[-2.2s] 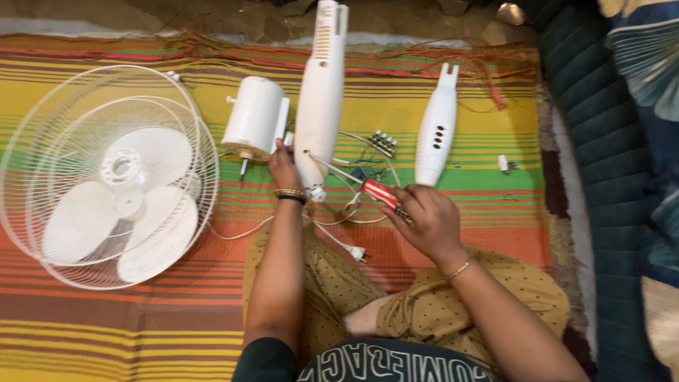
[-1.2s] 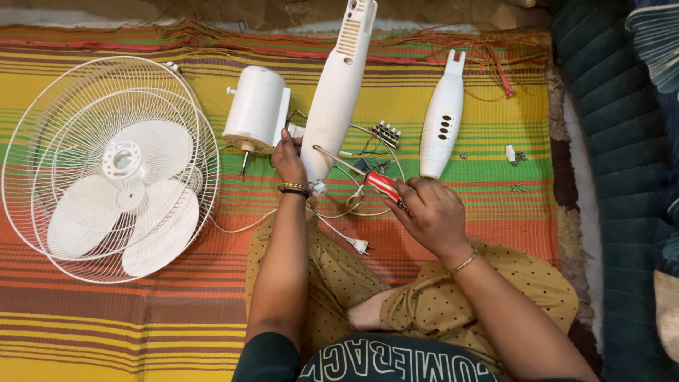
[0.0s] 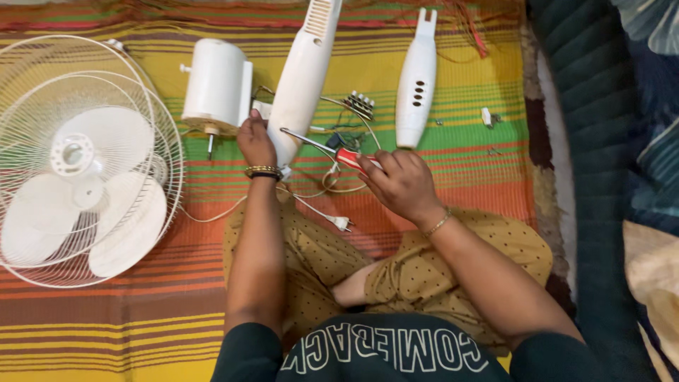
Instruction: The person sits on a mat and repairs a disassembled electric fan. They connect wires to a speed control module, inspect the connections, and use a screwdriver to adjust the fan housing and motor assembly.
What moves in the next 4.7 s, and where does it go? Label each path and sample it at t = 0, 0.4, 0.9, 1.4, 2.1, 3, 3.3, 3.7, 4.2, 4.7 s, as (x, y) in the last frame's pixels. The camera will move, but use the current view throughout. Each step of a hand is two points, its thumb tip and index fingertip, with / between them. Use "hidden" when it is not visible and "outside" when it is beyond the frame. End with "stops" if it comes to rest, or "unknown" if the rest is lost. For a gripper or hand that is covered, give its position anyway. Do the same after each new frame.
long white fan housing with vent slots: (303, 74) (301, 80) (328, 91) (310, 103) (313, 95) (311, 89) (305, 82) (309, 75) (306, 84) (319, 80)
screwdriver with stars-and-stripes handle: (339, 155) (342, 160) (344, 178) (347, 154) (348, 150) (350, 159) (352, 154) (352, 159) (342, 164) (345, 175)
left hand: (255, 112)/(269, 126) (256, 113)/(268, 127) (278, 113)/(275, 132) (278, 115)/(272, 138) (291, 119)/(284, 136) (287, 115)/(276, 131) (283, 113)/(274, 127) (283, 117)/(275, 127) (281, 119)/(274, 132) (288, 118)/(279, 129)
right hand: (364, 177)/(360, 158) (359, 182)/(366, 160) (350, 202)/(359, 203) (359, 171)/(366, 148) (368, 176)/(380, 156) (365, 179)/(374, 160) (367, 158)/(375, 151) (361, 170)/(366, 155) (370, 151)/(365, 154) (362, 186)/(365, 198)

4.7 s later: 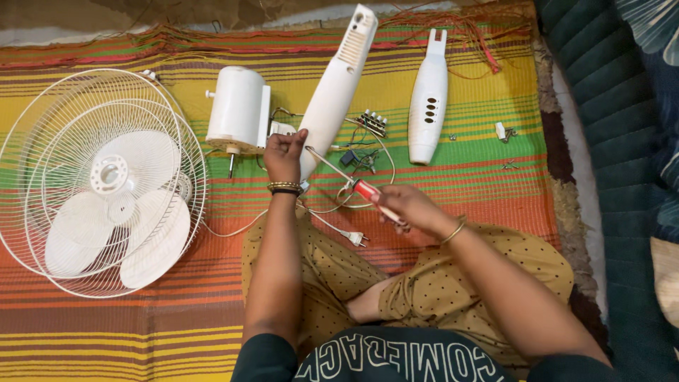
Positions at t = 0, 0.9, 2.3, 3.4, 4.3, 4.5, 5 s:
long white fan housing with vent slots: (333, 93) (313, 86) (313, 96) (273, 95) (308, 91) (312, 91) (314, 91)
screwdriver with stars-and-stripes handle: (358, 186) (356, 176) (354, 169) (351, 179) (340, 189) stops
left hand: (303, 131)/(294, 141) (290, 130)/(285, 141) (285, 129)/(282, 147) (245, 137)/(269, 140) (258, 134)/(279, 146) stops
right hand: (374, 196)/(378, 209) (371, 195)/(376, 180) (382, 182)/(396, 151) (375, 237)/(368, 180) (368, 232)/(359, 190) (367, 230)/(359, 189) (368, 226)/(359, 187)

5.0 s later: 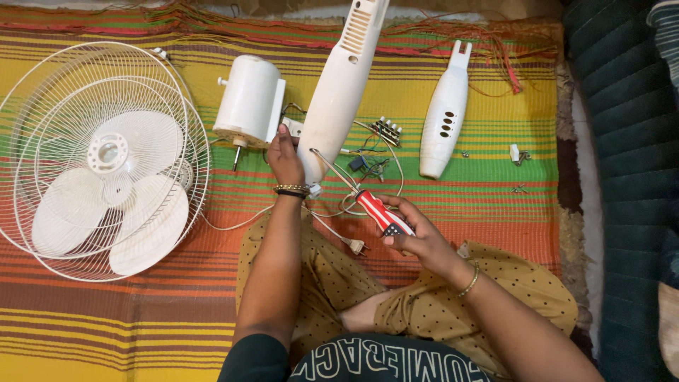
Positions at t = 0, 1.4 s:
left hand: (281, 128)/(299, 143) (296, 126)/(299, 147)
right hand: (386, 240)/(378, 197) (402, 212)/(380, 195)

